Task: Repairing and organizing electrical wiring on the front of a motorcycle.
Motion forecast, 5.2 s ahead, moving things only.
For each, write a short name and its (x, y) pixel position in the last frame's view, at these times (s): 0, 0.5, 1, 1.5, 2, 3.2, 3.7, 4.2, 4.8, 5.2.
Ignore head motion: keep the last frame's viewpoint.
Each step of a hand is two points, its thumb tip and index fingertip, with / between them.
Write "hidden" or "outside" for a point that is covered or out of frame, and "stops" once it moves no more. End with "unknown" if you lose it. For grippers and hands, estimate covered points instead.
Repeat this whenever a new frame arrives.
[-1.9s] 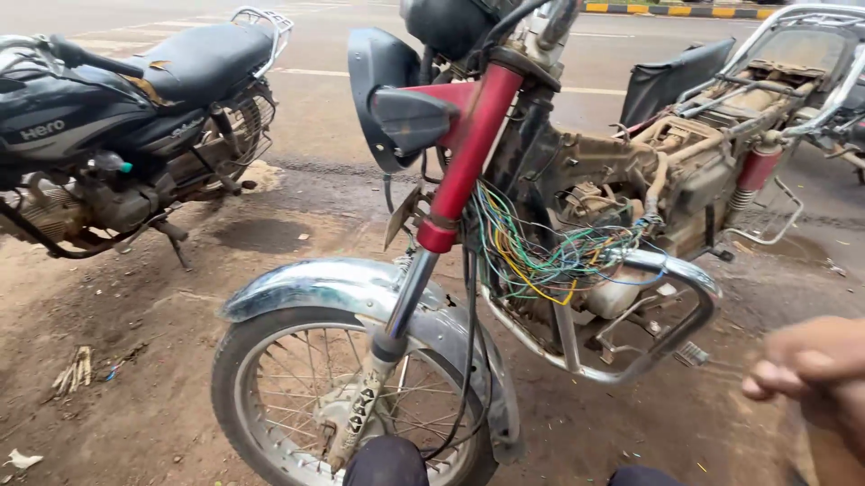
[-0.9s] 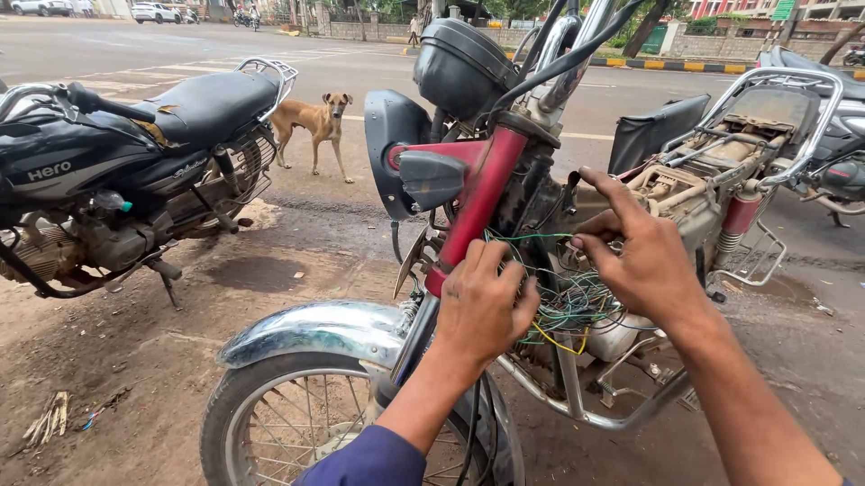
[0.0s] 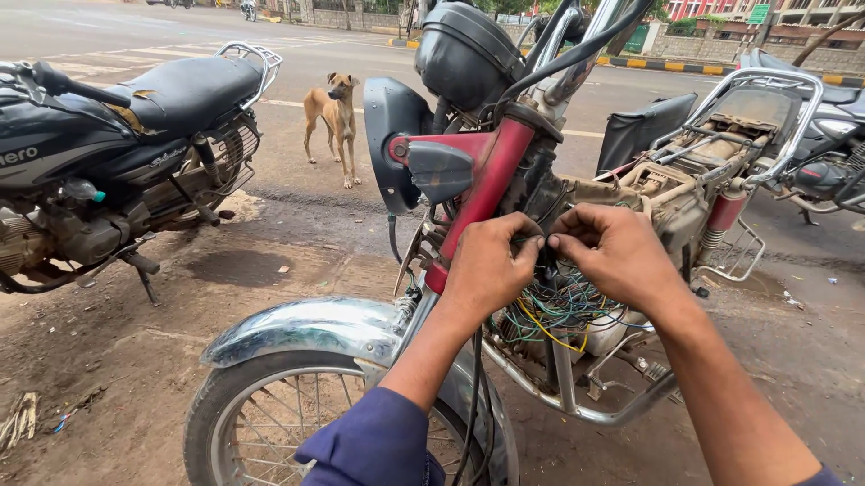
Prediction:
multicolored wiring harness: (557, 300) (568, 293) (560, 299) (601, 284) (618, 288) (619, 286) (559, 308) (555, 305) (548, 307) (560, 305)
left hand: (537, 242)/(538, 235) (528, 245)/(529, 233) (530, 216)/(525, 216) (510, 197)/(521, 204) (532, 207)/(539, 211) (546, 243)/(549, 225) (544, 254)/(534, 205) (542, 248)/(550, 239) (538, 256)/(537, 246) (536, 257)/(536, 245)
right hand: (553, 243)/(552, 237) (778, 203)/(784, 175) (598, 246)/(608, 193) (533, 236)/(577, 180) (540, 242)/(582, 187) (548, 250)/(606, 197) (561, 249)/(569, 170) (570, 244)/(583, 192) (554, 250)/(572, 209) (589, 258)/(582, 238)

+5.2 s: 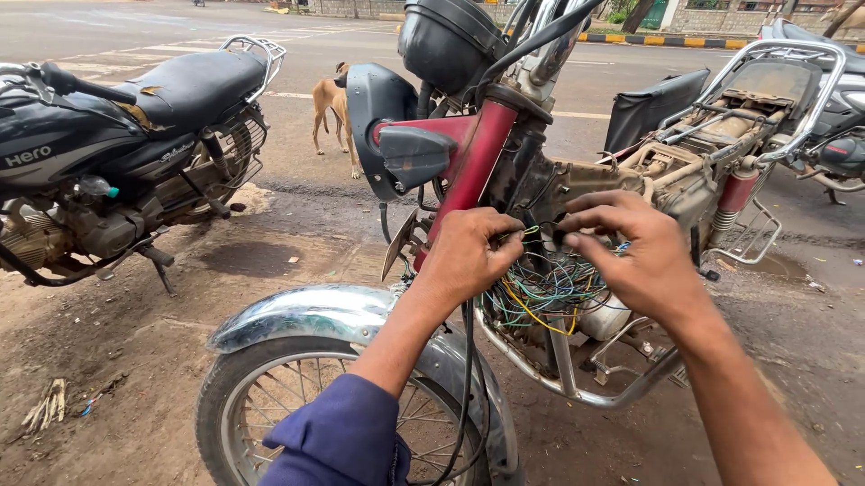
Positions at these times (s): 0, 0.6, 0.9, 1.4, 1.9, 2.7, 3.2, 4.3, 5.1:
multicolored wiring harness: (547, 286) (538, 288) (540, 290) (534, 304) (546, 281) (539, 289) (547, 286) (531, 287) (522, 294)
left hand: (518, 238)/(519, 226) (519, 241)/(521, 230) (520, 237)/(522, 229) (525, 228)/(517, 234) (522, 236)/(516, 234) (517, 229)/(514, 232) (521, 245)/(519, 251) (516, 243)/(508, 242) (510, 238)/(507, 248)
right hand: (568, 238)/(563, 218) (533, 233)/(529, 199) (533, 243)/(532, 225) (541, 235)/(547, 230) (534, 229)/(526, 207) (541, 253)/(542, 242) (545, 270)/(534, 249) (532, 244)/(533, 223) (531, 252)/(527, 241)

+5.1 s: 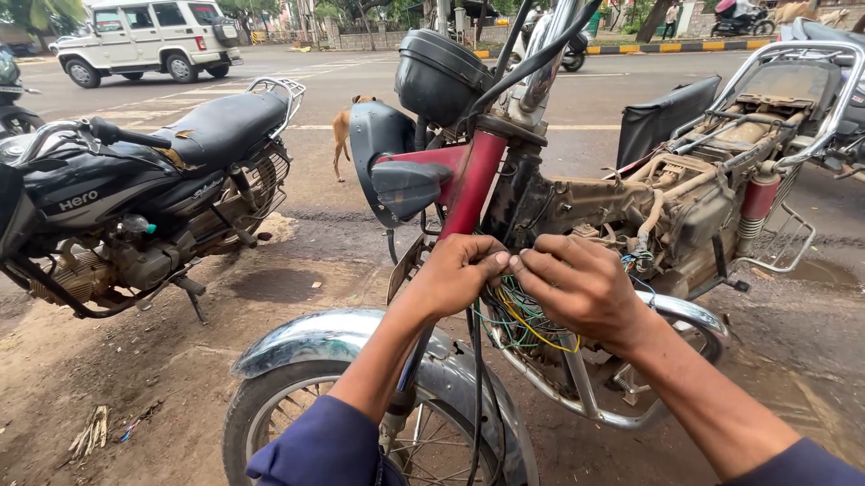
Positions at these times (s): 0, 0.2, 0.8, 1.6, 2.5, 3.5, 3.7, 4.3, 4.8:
multicolored wiring harness: (520, 311) (523, 310) (532, 304) (522, 301) (563, 282) (570, 294) (573, 295) (587, 277) (572, 287)
left hand: (507, 256)/(506, 266) (506, 253)/(509, 264) (506, 253)/(503, 260) (499, 255)/(500, 255) (491, 242)/(489, 226) (544, 289)/(537, 277) (553, 300)/(545, 279) (556, 296)/(547, 283) (534, 303)/(526, 289)
right hand: (526, 269)/(520, 259) (528, 273)/(514, 261) (519, 266)/(516, 253) (516, 261)/(513, 239) (674, 215)/(658, 201) (575, 228)/(559, 220) (555, 254)/(563, 247) (636, 186)/(619, 183) (678, 355)/(636, 323)

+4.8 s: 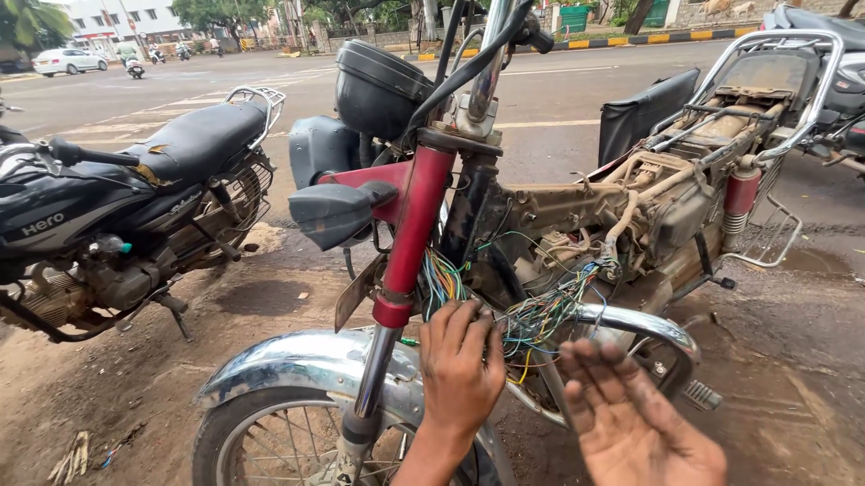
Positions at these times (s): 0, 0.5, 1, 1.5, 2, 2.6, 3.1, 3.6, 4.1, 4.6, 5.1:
multicolored wiring harness: (534, 313) (531, 320) (545, 318) (509, 328) (514, 325) (534, 317) (525, 318) (582, 271) (574, 282) (569, 284) (584, 248)
red motorcycle front fork and steering assembly: (415, 227) (415, 227) (415, 227) (415, 227) (415, 227) (415, 227) (415, 227) (432, 213) (431, 210) (422, 217) (438, 215)
left hand: (495, 331)/(485, 317) (504, 330)/(484, 328) (484, 287)/(474, 279) (428, 259)/(437, 256) (469, 304)/(473, 286) (502, 309)/(500, 275) (435, 317)/(441, 318) (492, 282)/(477, 213) (495, 277)/(470, 231) (487, 281)/(473, 243) (483, 279)/(499, 246)
right hand: (647, 389)/(604, 352) (679, 273)/(608, 249) (530, 414)/(511, 373) (548, 295)/(549, 275) (545, 297)/(544, 260) (569, 292)/(560, 256) (631, 287)/(600, 251) (707, 257)/(698, 242) (704, 288)/(700, 271) (645, 302)/(625, 258) (671, 227)/(667, 209)

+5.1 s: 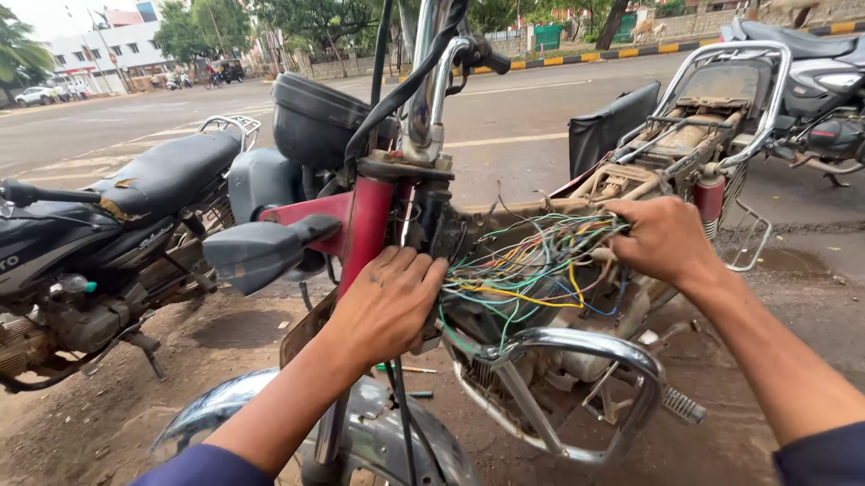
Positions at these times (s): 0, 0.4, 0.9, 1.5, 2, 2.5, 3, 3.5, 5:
multicolored wiring harness: (530, 263) (530, 275) (504, 250) (507, 289) (524, 303) (520, 320) (492, 322) (498, 327) (492, 340)
red motorcycle front fork and steering assembly: (364, 243) (356, 250) (349, 268) (356, 268) (342, 284) (350, 267) stops
left hand: (418, 308)/(431, 271) (412, 325)/(427, 271) (398, 363)/(402, 348) (433, 353)/(410, 327) (431, 324)/(437, 258) (418, 316)/(432, 288) (414, 311)/(424, 289) (410, 314)/(421, 296) (412, 327)/(420, 302)
right hand: (613, 237)/(608, 219) (620, 255)/(605, 247) (591, 198)/(586, 215) (616, 290)/(595, 265) (601, 291)/(616, 282) (611, 314)/(597, 282) (591, 287)/(561, 256) (524, 233)/(509, 222) (552, 257)/(539, 248)

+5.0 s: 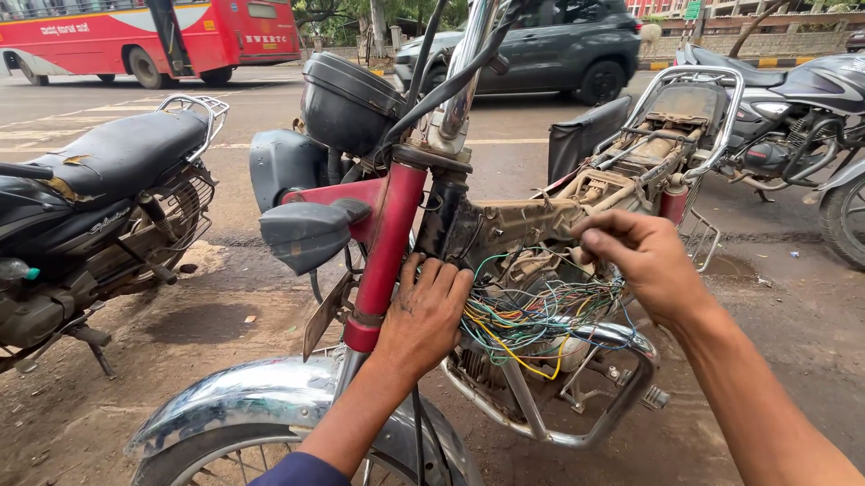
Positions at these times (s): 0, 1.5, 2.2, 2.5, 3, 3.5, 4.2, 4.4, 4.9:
multicolored wiring harness: (530, 317) (537, 321) (522, 328) (519, 327) (526, 325) (518, 322) (471, 323) (476, 334) (529, 327)
left hand: (452, 305)/(463, 280) (501, 322)/(507, 311) (463, 312)/(462, 287) (458, 313)/(451, 296) (490, 313)/(485, 277) (503, 379)/(517, 353) (576, 348)/(547, 288) (569, 348)/(555, 283) (503, 345)/(486, 318)
right hand: (587, 243)/(573, 235) (543, 344)/(547, 347) (548, 353)/(565, 384) (555, 337)/(557, 351) (619, 334)/(608, 290) (677, 332)/(665, 310) (591, 331)/(599, 295) (575, 312)/(588, 267) (580, 288)/(574, 281)

